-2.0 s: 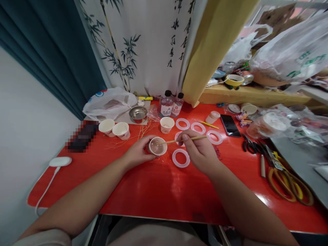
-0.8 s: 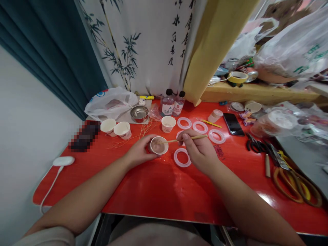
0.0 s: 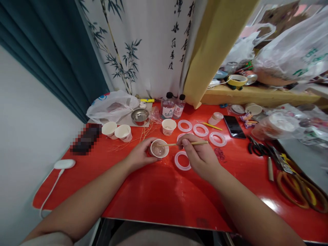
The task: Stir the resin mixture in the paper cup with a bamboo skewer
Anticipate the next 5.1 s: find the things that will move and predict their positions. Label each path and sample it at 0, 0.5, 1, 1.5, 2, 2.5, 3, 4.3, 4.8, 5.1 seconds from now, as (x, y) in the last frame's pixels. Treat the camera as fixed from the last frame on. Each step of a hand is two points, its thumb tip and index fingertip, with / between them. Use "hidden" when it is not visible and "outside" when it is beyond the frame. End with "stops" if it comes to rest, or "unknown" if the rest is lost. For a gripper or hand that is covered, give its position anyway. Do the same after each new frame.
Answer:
white paper cup of resin: (159, 149) (158, 147) (159, 148) (158, 147) (159, 148) (158, 148) (157, 147) (156, 143) stops
bamboo skewer: (182, 144) (189, 138) (187, 144) (183, 144) (183, 143) (183, 145) (184, 142) (186, 131) (203, 116) (208, 111)
left hand: (161, 159)/(161, 142) (160, 157)/(158, 140) (161, 157)/(159, 141) (160, 157)/(159, 141) (160, 157)/(159, 141) (159, 157)/(159, 140) (160, 157)/(158, 140) (161, 153)/(155, 135) stops
right hand: (183, 140)/(179, 150) (194, 128)/(186, 127) (183, 138)/(182, 148) (183, 138)/(179, 146) (183, 137)/(180, 147) (183, 138)/(179, 148) (184, 138)/(180, 147) (200, 120)/(198, 127) (217, 102)/(215, 111) (224, 96)/(220, 106)

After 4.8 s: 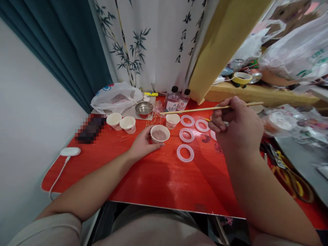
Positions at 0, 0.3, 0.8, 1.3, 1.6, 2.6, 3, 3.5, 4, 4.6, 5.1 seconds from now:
bamboo skewer: (211, 109) (217, 104) (223, 101) (190, 134) (190, 133) (192, 134) (190, 137) (192, 135) (191, 135) (191, 136) (197, 132)
left hand: (165, 144)/(159, 127) (164, 143)/(159, 127) (164, 143)/(159, 127) (165, 147)/(161, 130) (163, 148)/(162, 131) stops
right hand: (227, 95)/(224, 104) (234, 90)/(230, 100) (241, 86)/(236, 98) (187, 128)/(185, 138) (190, 127)/(186, 135) (189, 130)/(186, 140) (188, 132)/(186, 142) (190, 130)/(187, 141) (189, 129)/(187, 139) (189, 129)/(187, 139) (201, 125)/(193, 135)

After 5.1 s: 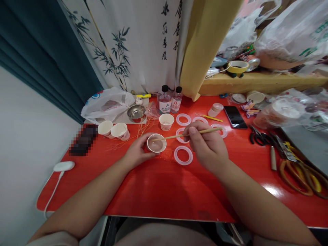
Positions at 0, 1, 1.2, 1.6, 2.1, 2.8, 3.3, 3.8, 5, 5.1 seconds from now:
white paper cup of resin: (156, 143) (157, 144) (157, 144) (157, 144) (157, 144) (164, 154) (167, 155) (162, 152) stops
bamboo skewer: (187, 135) (186, 135) (182, 140) (183, 136) (182, 137) (187, 148) (189, 149) (190, 145) (191, 148) (190, 149)
left hand: (159, 154)/(157, 136) (159, 154)/(156, 136) (159, 154)/(157, 137) (159, 154)/(157, 136) (160, 153)/(157, 136) (164, 165)/(165, 148) (168, 167)/(168, 150) (164, 161)/(163, 144) (164, 159)/(163, 141) (164, 159)/(163, 141)
right hand: (189, 127)/(183, 137) (189, 128)/(183, 138) (180, 134)/(179, 145) (182, 131)/(180, 141) (181, 132)/(179, 143) (192, 140)/(193, 127) (195, 142)/(194, 134) (190, 137)/(187, 148) (191, 143)/(187, 153) (191, 144)/(187, 155)

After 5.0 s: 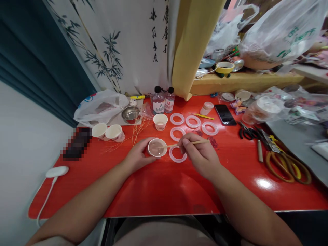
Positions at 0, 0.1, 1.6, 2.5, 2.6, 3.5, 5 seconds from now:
white paper cup of resin: (157, 148) (157, 148) (159, 133) (160, 133) stops
bamboo skewer: (182, 144) (182, 146) (191, 115) (205, 101) (204, 106) (184, 125) (215, 107)
left hand: (159, 158)/(158, 140) (159, 158)/(157, 140) (163, 141)/(158, 126) (164, 141)/(158, 126) (164, 141)/(158, 126) (164, 143)/(159, 127) (166, 144)/(160, 128)
right hand: (182, 140)/(179, 150) (183, 141)/(180, 151) (204, 105)/(204, 110) (220, 85)/(218, 95) (214, 91)/(213, 101) (183, 117)/(181, 127) (229, 95)/(226, 105)

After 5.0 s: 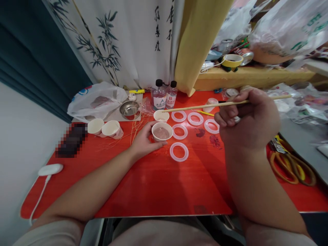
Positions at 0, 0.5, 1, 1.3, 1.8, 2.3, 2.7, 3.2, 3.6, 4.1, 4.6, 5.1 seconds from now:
white paper cup of resin: (162, 133) (162, 133) (162, 133) (162, 133) (161, 135) (162, 137) (161, 136) (161, 136) (161, 136) (157, 128) (154, 123) (156, 125)
bamboo skewer: (227, 104) (226, 105) (194, 125) (189, 124) (189, 131) (188, 131) (188, 130) (187, 132) (191, 127) (182, 121) (191, 109) (216, 89)
left hand: (167, 142)/(161, 125) (166, 142)/(160, 125) (165, 142)/(161, 124) (163, 143)/(162, 125) (162, 146)/(163, 127) (163, 147)/(163, 128) (162, 147)/(162, 128) (162, 146)/(162, 128) (162, 146)/(161, 127) (162, 136)/(154, 120) (161, 133)/(152, 115) (163, 134)/(154, 116)
right hand: (245, 89)/(242, 101) (241, 89)/(239, 102) (191, 115)/(189, 128) (188, 117)/(187, 131) (184, 125)/(185, 137) (183, 127)/(183, 136) (183, 126)/(182, 136) (183, 126)/(182, 137) (188, 120)/(188, 132) (193, 108)/(193, 116) (207, 97)/(207, 105) (244, 69)/(239, 82)

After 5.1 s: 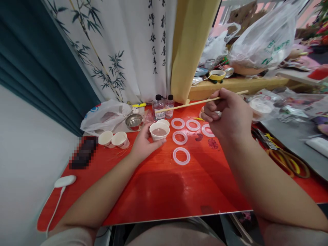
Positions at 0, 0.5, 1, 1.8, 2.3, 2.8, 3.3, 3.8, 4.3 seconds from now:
white paper cup of resin: (159, 133) (161, 134) (160, 133) (161, 134) (160, 133) (167, 141) (167, 143) stops
bamboo skewer: (202, 101) (204, 97) (217, 89) (230, 81) (230, 83) (191, 123) (190, 132) (189, 134) (189, 135)
left hand: (165, 140)/(157, 125) (166, 141)/(159, 127) (166, 140)/(158, 125) (165, 141)/(158, 126) (166, 141)/(158, 125) (170, 151)/(165, 131) (169, 153)/(167, 133) stops
right hand: (217, 87)/(216, 96) (225, 76)/(223, 90) (229, 81)/(228, 83) (233, 73)/(232, 78) (228, 76)/(228, 81) (187, 116)/(188, 128) (187, 125)/(187, 137) (187, 127)/(188, 138) (187, 128)/(189, 139)

